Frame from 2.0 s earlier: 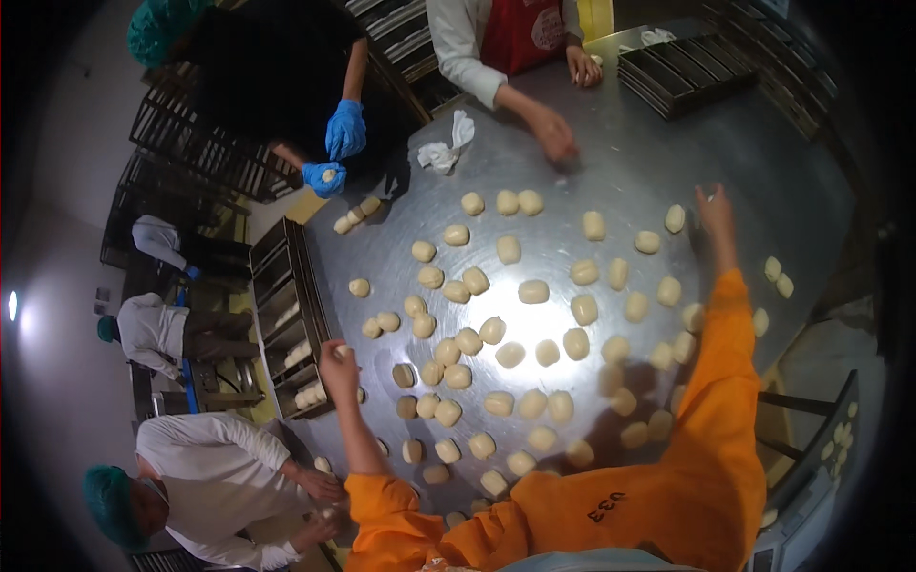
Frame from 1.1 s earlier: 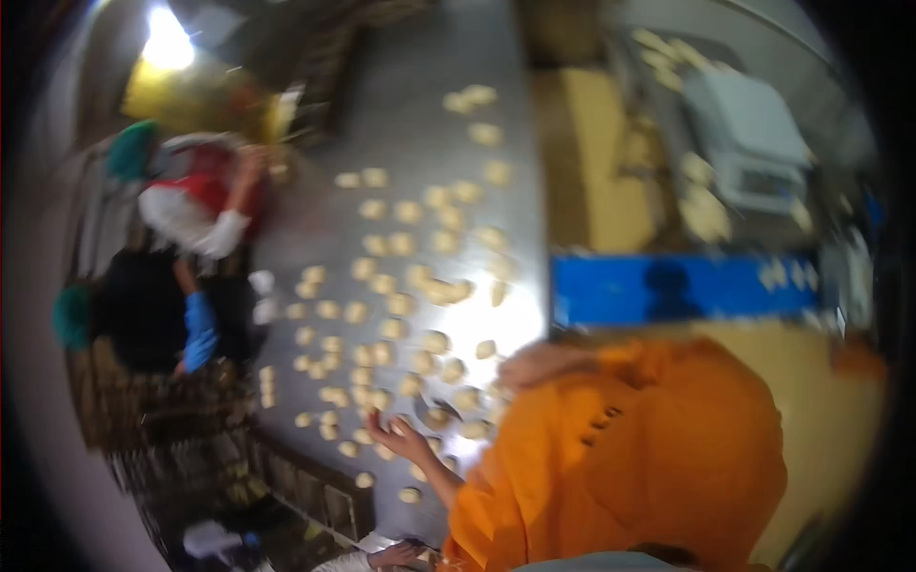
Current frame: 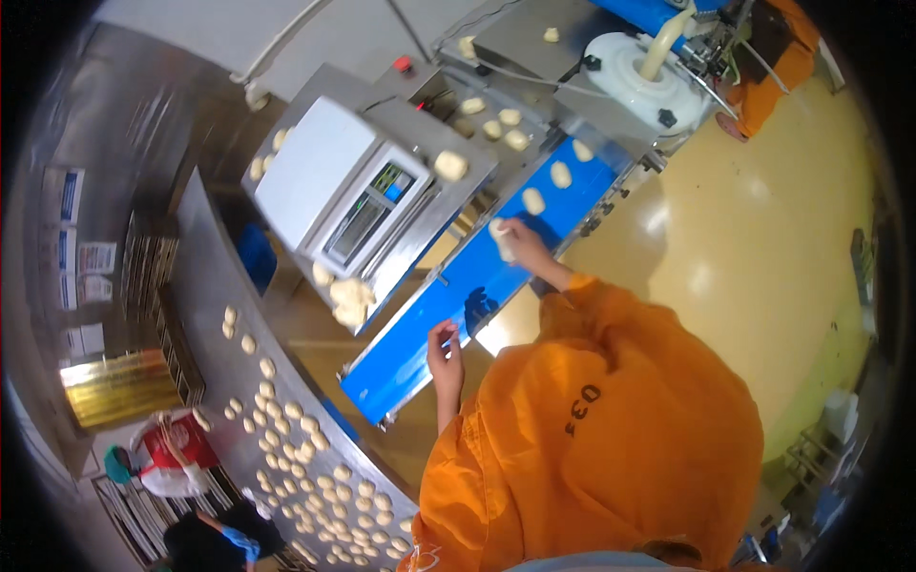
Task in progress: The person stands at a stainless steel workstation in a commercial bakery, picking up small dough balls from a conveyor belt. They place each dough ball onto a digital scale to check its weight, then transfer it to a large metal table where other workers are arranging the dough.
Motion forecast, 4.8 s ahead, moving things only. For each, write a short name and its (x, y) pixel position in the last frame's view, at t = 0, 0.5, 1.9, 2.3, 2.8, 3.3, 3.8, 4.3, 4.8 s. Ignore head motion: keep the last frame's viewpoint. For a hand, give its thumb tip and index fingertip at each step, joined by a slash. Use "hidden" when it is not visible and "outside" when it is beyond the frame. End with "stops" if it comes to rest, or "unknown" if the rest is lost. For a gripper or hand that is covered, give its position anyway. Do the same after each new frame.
dough ball: (501, 233) (533, 166) (321, 144) (293, 193) (329, 480) hidden hidden hidden hidden
handful of dough balls: (534, 202) (488, 232) (336, 129) (273, 212) (319, 509) outside outside (247, 475) hidden
handful of dough balls: hidden hidden (578, 179) (570, 171) (561, 201) (253, 383) (224, 369) hidden hidden
left hand: (455, 334)/(447, 323) (490, 251)/(478, 236) (352, 154)/(332, 149) (280, 202)/(293, 192) (333, 490)/(334, 478) (417, 567)/(419, 571) (363, 571)/(366, 564) (254, 455)/(256, 457) (230, 388)/(226, 393)
right hand: (503, 235)/(502, 233) (520, 175)/(530, 155) (569, 182)/(577, 172) (562, 177)/(566, 163) (516, 214)/(519, 201) (263, 387)/(247, 376) (219, 383)/(214, 360) (308, 393)/(307, 384) (504, 293)/(503, 291)

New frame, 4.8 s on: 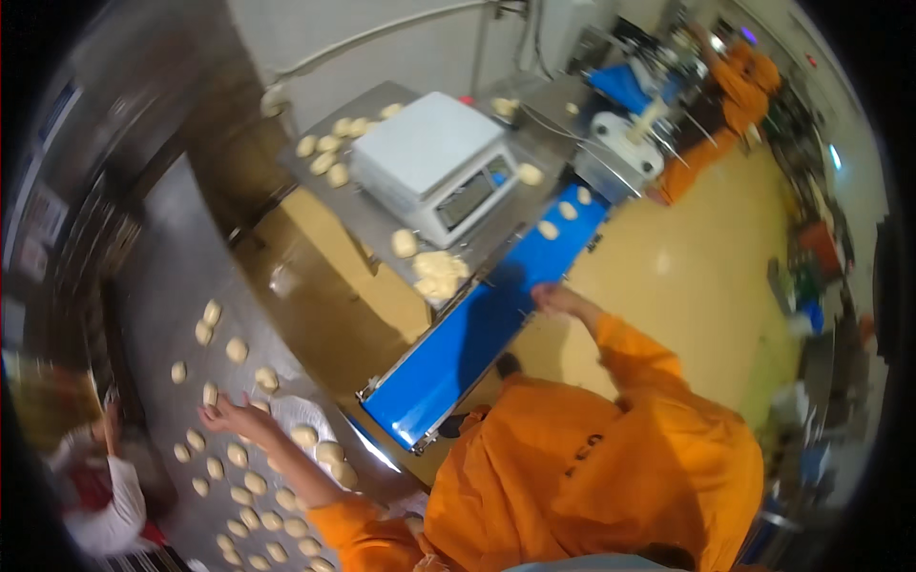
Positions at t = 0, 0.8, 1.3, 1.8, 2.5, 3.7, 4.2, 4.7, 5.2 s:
dough ball: (548, 229) (577, 205) (618, 256) (477, 86) (435, 128) (393, 242) outside hidden hidden
handful of dough balls: (568, 210) (568, 210) (549, 212) (581, 202) (573, 227) (394, 264) outside outside outside
handful of dough balls: hidden hidden hidden hidden (571, 201) (528, 286) (239, 379) (210, 387) hidden
left hand: (218, 395)/(202, 406) (563, 253)/(565, 236) (550, 217)/(539, 213) (585, 217)/(564, 204) (548, 234)/(554, 238) (417, 245)/(378, 232) outside outside outside
right hand: (536, 300)/(532, 299) (565, 215)/(576, 204) (619, 254)/(609, 256) (534, 107)/(526, 69) (573, 218)/(573, 204) (535, 272)/(514, 281) (244, 387)/(220, 369) (217, 392)/(202, 384) (301, 369)/(296, 369)

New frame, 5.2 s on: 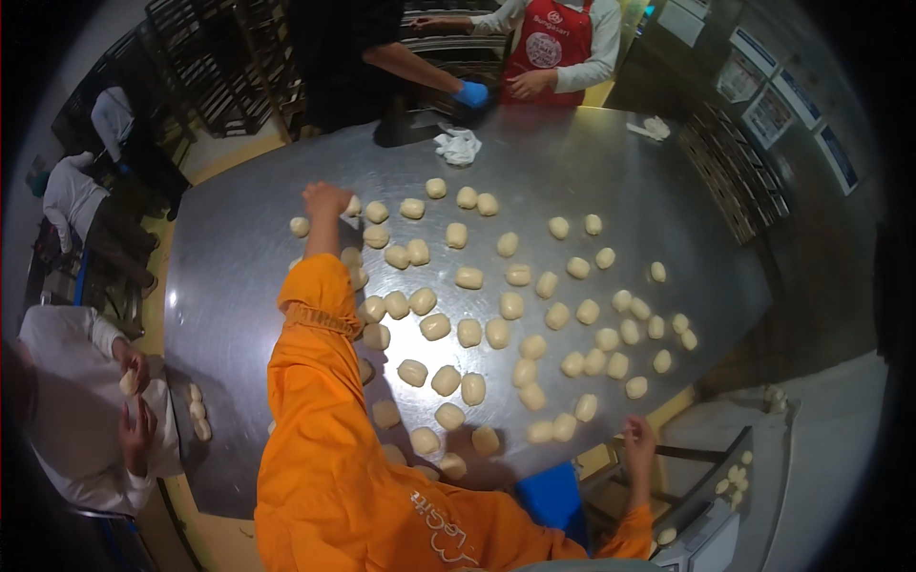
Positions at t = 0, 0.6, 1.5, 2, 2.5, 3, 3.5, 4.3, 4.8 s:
dough ball: hidden hidden outside outside outside (719, 570) (719, 570) (625, 549) (311, 471)
handful of dough balls: hidden hidden outside outside outside outside (712, 565) (609, 543) (309, 471)
handful of dough balls: hidden hidden hidden outside outside outside outside outside (524, 517)
left hand: (352, 190)/(322, 184) (407, 236)/(388, 211) outside outside outside outside (704, 557)/(723, 540) (615, 536)/(613, 520) (319, 466)/(304, 454)
right hand: (630, 427)/(630, 420) (542, 496)/(544, 487) outside outside outside outside outside outside (523, 532)/(521, 505)

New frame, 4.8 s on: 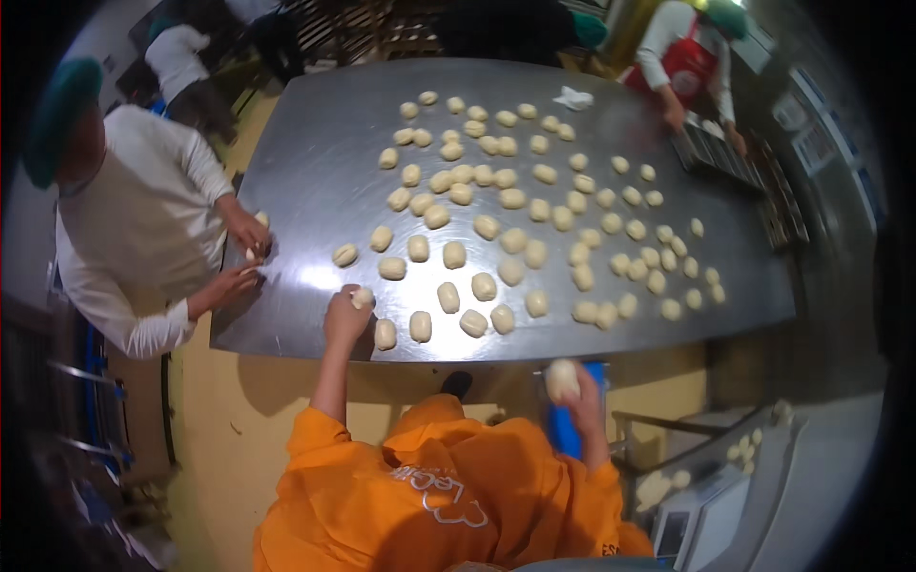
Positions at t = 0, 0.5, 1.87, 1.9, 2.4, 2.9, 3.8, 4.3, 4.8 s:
handful of dough balls: (359, 299) (330, 329) hidden hidden hidden hidden hidden hidden hidden
handful of dough balls: (563, 380) (337, 263) hidden hidden hidden hidden hidden hidden hidden
dough ball: hidden hidden hidden hidden (565, 561) outside (722, 529) stops
handful of dough balls: hidden hidden hidden hidden outside outside outside outside (726, 537)
left hand: (369, 300)/(357, 288) (341, 324)/(331, 310) (440, 251)/(432, 231) (462, 253)/(458, 231) (631, 456)/(637, 454) (558, 571)/(579, 570) outside outside (720, 522)/(730, 522)
right hand: (561, 392)/(560, 368) (343, 283)/(346, 258) (544, 401)/(542, 394) (556, 409)/(555, 402) (570, 556)/(566, 570) outside outside outside outside

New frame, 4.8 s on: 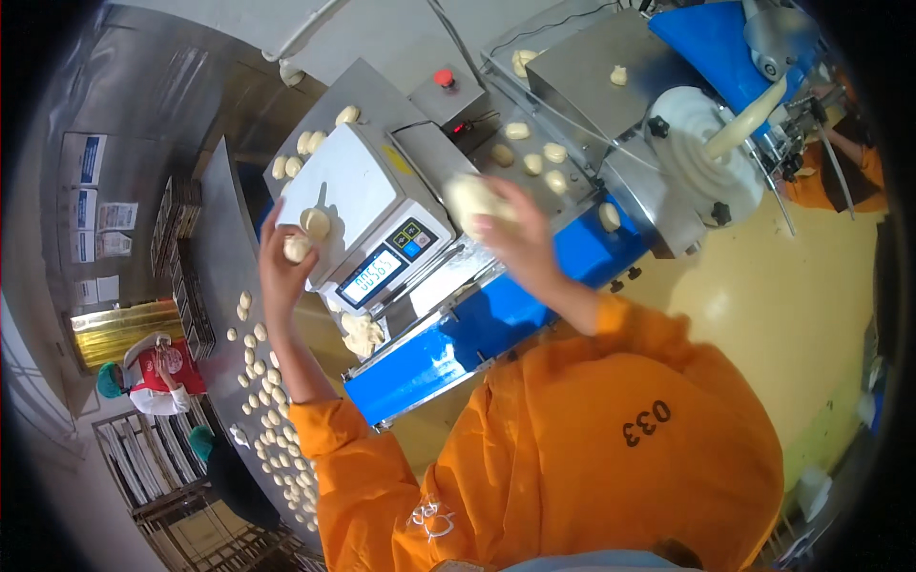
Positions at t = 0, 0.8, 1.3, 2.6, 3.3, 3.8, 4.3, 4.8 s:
dough ball: (315, 223) (276, 365) (300, 428) (346, 549) hidden hidden hidden hidden
handful of dough balls: (298, 247) (282, 373) (289, 453) (339, 557) (237, 442) (236, 426) hidden hidden
dough ball: (472, 203) (350, 196) (350, 196) hidden hidden hidden hidden hidden
handful of dough balls: (608, 217) (596, 234) (425, 164) (212, 376) hidden hidden hidden hidden
left hand: (311, 244)/(299, 228) (277, 401)/(259, 371) (303, 459)/(291, 437) (352, 564)/(349, 558) (237, 435)/(240, 428) (237, 406)/(235, 415) (266, 408)/(252, 410) (502, 320)/(497, 293)
right hand: (476, 218)/(474, 181) (586, 242)/(595, 219) (418, 186)/(402, 141) (225, 362)/(214, 358) (271, 387)/(273, 380) (371, 385)/(367, 375) (496, 340)/(497, 332) (527, 298)/(535, 278)

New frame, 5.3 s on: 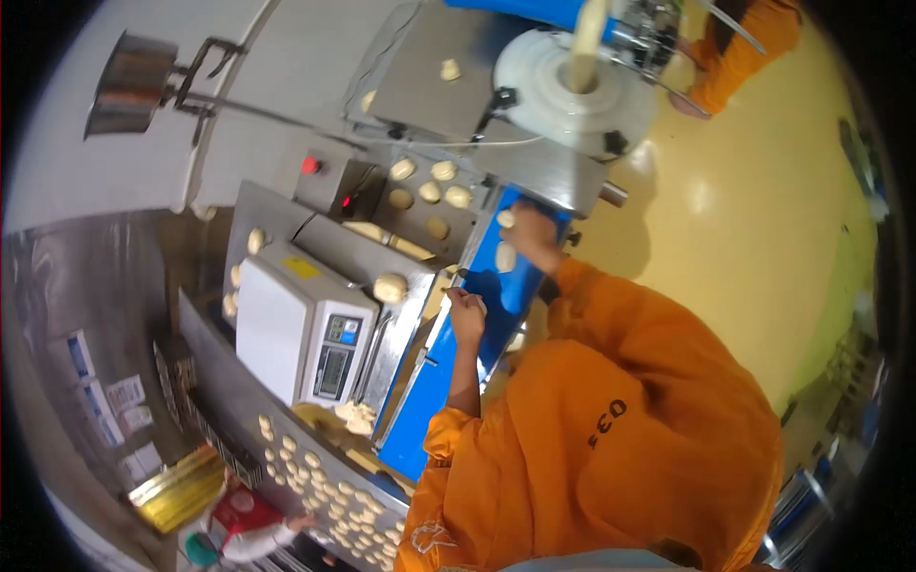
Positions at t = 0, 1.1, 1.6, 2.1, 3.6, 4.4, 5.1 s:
dough ball: (507, 219) (264, 362) (264, 362) (264, 362) hidden hidden hidden
handful of dough balls: (474, 303) (492, 284) (397, 435) (410, 494) (532, 565) hidden hidden
handful of dough balls: hidden (518, 218) (481, 263) (244, 345) outside hidden hidden
left hand: (472, 296)/(467, 291) (506, 287)/(478, 274) (388, 451)/(386, 423) (402, 502)/(394, 480) (526, 566)/(528, 571) outside (401, 499)/(378, 496)
right hand: (502, 233)/(516, 214) (513, 230)/(525, 199) (480, 273)/(461, 264) (237, 354)/(226, 342) outside (441, 548)/(441, 549) (433, 471)/(425, 466)

